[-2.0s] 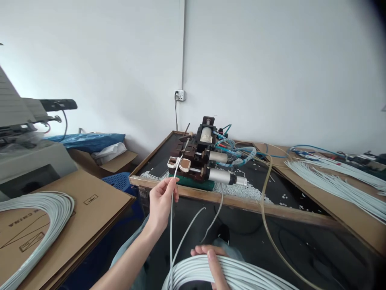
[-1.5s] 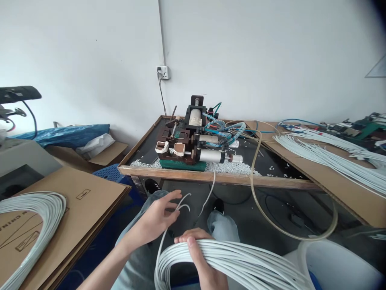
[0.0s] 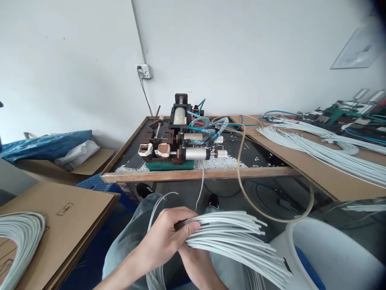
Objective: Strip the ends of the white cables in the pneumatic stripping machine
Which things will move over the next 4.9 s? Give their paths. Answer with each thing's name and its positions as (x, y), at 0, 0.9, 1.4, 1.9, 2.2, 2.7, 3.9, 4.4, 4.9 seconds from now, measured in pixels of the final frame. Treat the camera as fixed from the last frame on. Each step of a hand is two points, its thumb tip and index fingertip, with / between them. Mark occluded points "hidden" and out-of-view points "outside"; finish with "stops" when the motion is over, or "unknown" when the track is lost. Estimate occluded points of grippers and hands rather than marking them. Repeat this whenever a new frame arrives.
single white cable: hidden (150, 199) (152, 195) (150, 196) (151, 200) (174, 203) stops
left hand: (199, 220)/(201, 234) (156, 169)/(162, 171) (157, 166)/(161, 168) (152, 168)/(158, 167) (164, 184)/(172, 180) (196, 220)/(197, 233) (155, 168)/(160, 170) (154, 167)/(158, 169) (149, 171)/(154, 172)
right hand: (174, 230)/(172, 221) (192, 215)/(187, 217) unknown

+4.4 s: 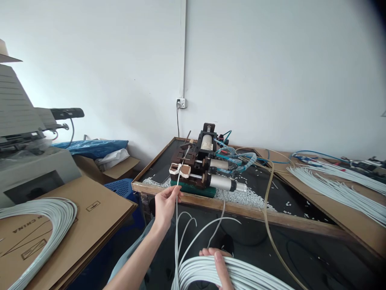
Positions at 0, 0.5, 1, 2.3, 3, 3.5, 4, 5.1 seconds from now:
bundle of white cables: hidden (225, 276) outside hidden hidden (221, 289) (229, 288) hidden
left hand: (182, 185)/(183, 188) (178, 189)/(181, 191) (188, 236)/(197, 220) (182, 191)/(183, 195) (181, 187)/(182, 194) (188, 212)/(192, 213) (220, 261)/(225, 266) (181, 184)/(183, 189)

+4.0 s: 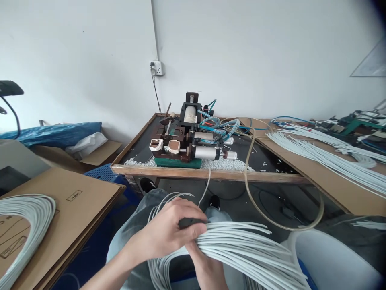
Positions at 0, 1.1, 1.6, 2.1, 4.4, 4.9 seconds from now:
single white cable: hidden hidden hidden hidden (162, 191) (167, 209)
left hand: (206, 222)/(210, 224) (164, 160)/(168, 165) (164, 159)/(168, 166) (164, 169)/(169, 173) (162, 166)/(167, 171) (173, 210)/(180, 201)

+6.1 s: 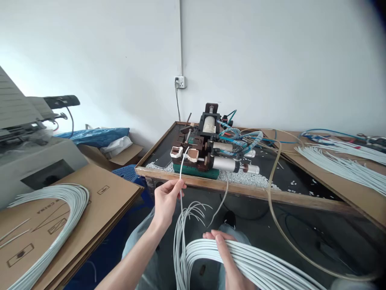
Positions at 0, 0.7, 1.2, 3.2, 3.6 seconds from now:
bundle of white cables: (224, 253) (228, 244) (227, 247) hidden (225, 256)
left hand: (184, 180)/(185, 184) (186, 173)/(187, 179) (183, 178)/(185, 184) (183, 172)/(184, 179) (179, 180)/(182, 183)
right hand: (219, 234)/(212, 232) (223, 226)/(218, 225) (218, 228)/(213, 225) unknown

